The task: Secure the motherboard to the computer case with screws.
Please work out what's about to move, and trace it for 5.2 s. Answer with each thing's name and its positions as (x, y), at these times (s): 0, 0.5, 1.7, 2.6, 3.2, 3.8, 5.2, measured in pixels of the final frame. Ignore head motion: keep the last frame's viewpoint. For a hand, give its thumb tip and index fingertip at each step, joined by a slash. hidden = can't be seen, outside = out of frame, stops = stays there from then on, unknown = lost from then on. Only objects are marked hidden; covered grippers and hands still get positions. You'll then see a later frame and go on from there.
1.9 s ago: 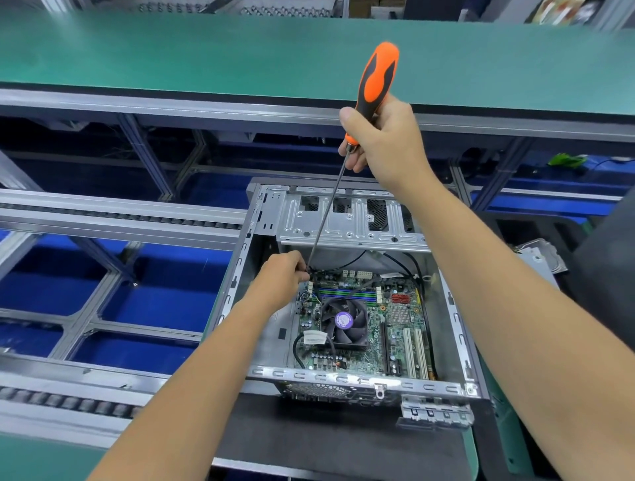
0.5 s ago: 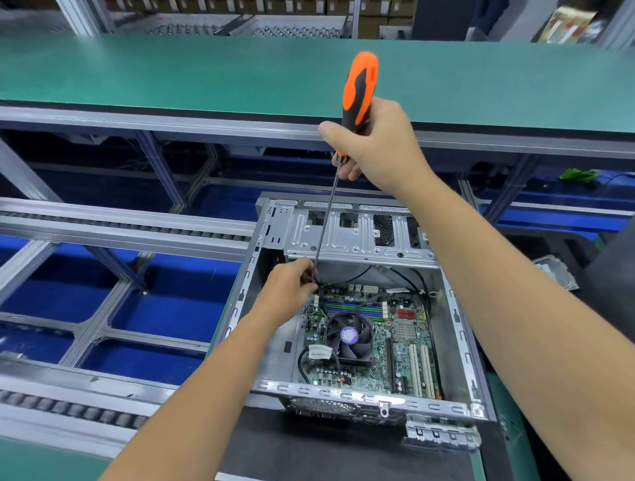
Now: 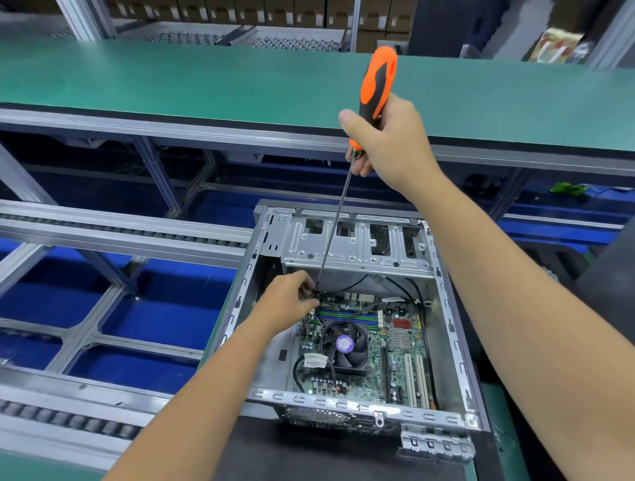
orange and black screwdriver: (357, 145) (356, 99) (307, 165) (313, 186) (312, 189) (307, 195) (313, 200)
left hand: (318, 300)/(312, 290) (307, 284)/(306, 290) (292, 298)/(296, 295) (297, 294)/(305, 294) (294, 293)/(309, 289) (292, 296)/(302, 296) (293, 298)/(305, 295)
right hand: (346, 111)/(362, 124) (348, 60)/(361, 71) (289, 161)/(307, 170) (294, 186)/(317, 190) (293, 190)/(317, 188) (287, 177)/(295, 142) (298, 170)/(313, 172)

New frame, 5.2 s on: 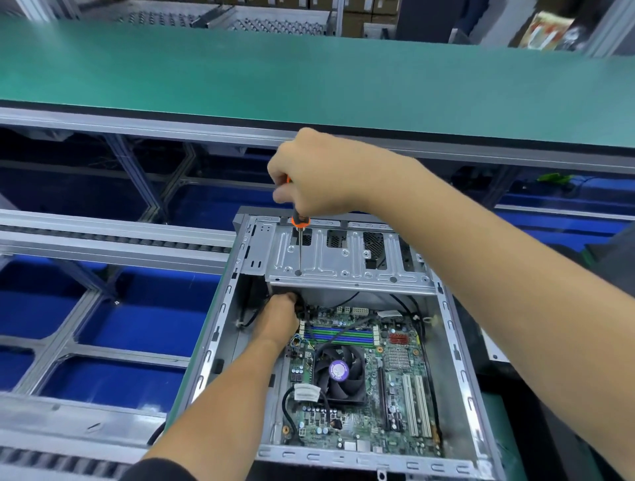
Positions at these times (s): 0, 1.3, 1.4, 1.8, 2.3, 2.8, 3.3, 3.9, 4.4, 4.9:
right hand: (280, 185)/(299, 188) (289, 188)/(291, 187) (283, 186)/(309, 187) (298, 186)/(301, 186) (281, 180)/(300, 184) (277, 171)/(308, 178) (283, 176)/(296, 184) (284, 173)/(310, 181) (278, 188)/(299, 186) (289, 184)/(284, 194)

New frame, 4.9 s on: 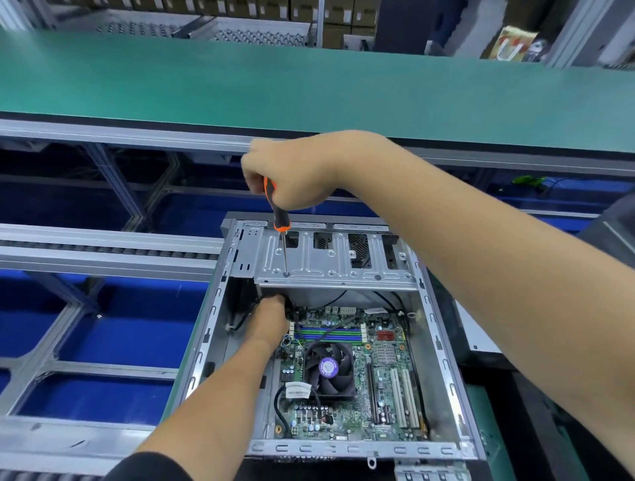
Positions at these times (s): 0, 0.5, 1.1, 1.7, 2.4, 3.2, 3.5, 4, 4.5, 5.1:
orange and black screwdriver: (282, 224) (283, 220) (286, 225) (280, 224) (278, 210) (378, 57) (520, 116) (552, 267) (531, 329) (536, 334)
left hand: (269, 318)/(281, 313) (268, 318)/(282, 312) (271, 319)/(278, 323) (279, 317)/(284, 313) (282, 310)/(282, 310) (341, 239)/(341, 264) (437, 253)/(428, 278) (529, 346)/(528, 352) (498, 422)/(490, 421) (499, 426)/(498, 430)
right hand: (275, 187)/(270, 196) (279, 186)/(280, 191) (257, 177)/(284, 178) (275, 190)/(271, 190) (263, 219)/(285, 222) (364, 27)/(363, 67) (501, 97)/(504, 130) (540, 265)/(548, 279) (521, 328)/(532, 329) (529, 333)/(537, 333)

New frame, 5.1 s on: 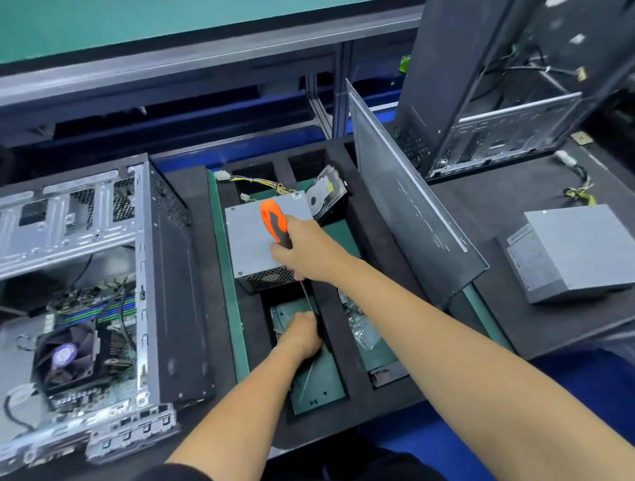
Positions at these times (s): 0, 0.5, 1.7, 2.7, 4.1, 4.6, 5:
orange and black screwdriver: (285, 242) (288, 226) outside outside outside outside outside
small metal screw: hidden hidden (65, 245) (19, 294) hidden hidden hidden
left hand: (312, 331)/(316, 334) (315, 328)/(313, 325) (64, 250)/(67, 254) (25, 303)/(21, 290) (4, 347)/(16, 341) (24, 339)/(25, 333) (27, 343)/(27, 344)
right hand: (277, 244)/(285, 241) (276, 228)/(289, 228) outside outside outside outside outside

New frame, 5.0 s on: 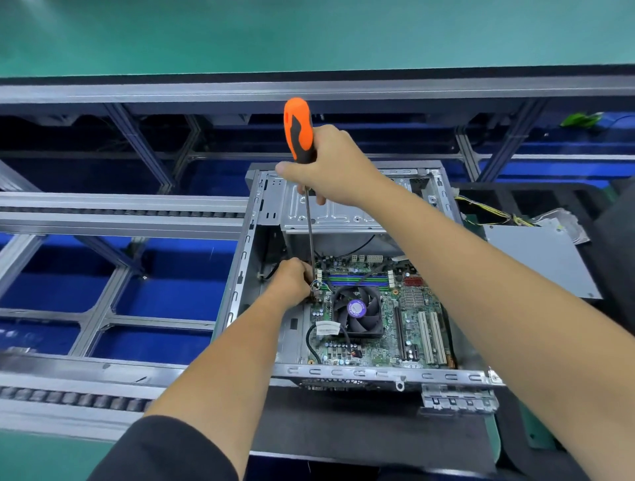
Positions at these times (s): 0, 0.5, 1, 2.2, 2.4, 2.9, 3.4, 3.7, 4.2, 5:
orange and black screwdriver: (304, 159) (305, 180) (306, 190) (315, 193) (317, 191) (313, 191) (311, 192) (320, 186) (318, 192) (309, 191)
right hand: (280, 165)/(311, 163) (286, 151)/(278, 120) (276, 148)/(285, 142) (282, 153)/(303, 135) (286, 150)/(304, 136) (286, 153)/(301, 139) (284, 156)/(298, 139) (296, 150)/(311, 137) (293, 160)/(309, 145) (302, 147)/(299, 157)

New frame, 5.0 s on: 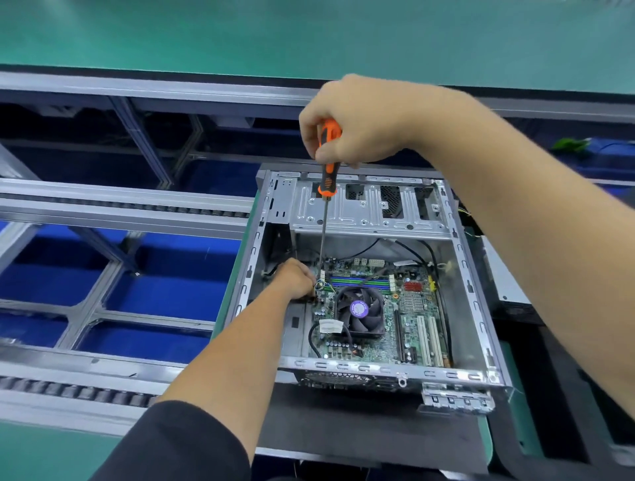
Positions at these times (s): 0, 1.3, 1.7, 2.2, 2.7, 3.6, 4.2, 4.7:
right hand: (324, 147)/(321, 157) (321, 149)/(320, 159) (318, 133)/(360, 150) (356, 154)/(330, 176) (338, 174)/(315, 167) (314, 154)/(339, 156) (321, 170)/(328, 165) (317, 159)/(322, 159)

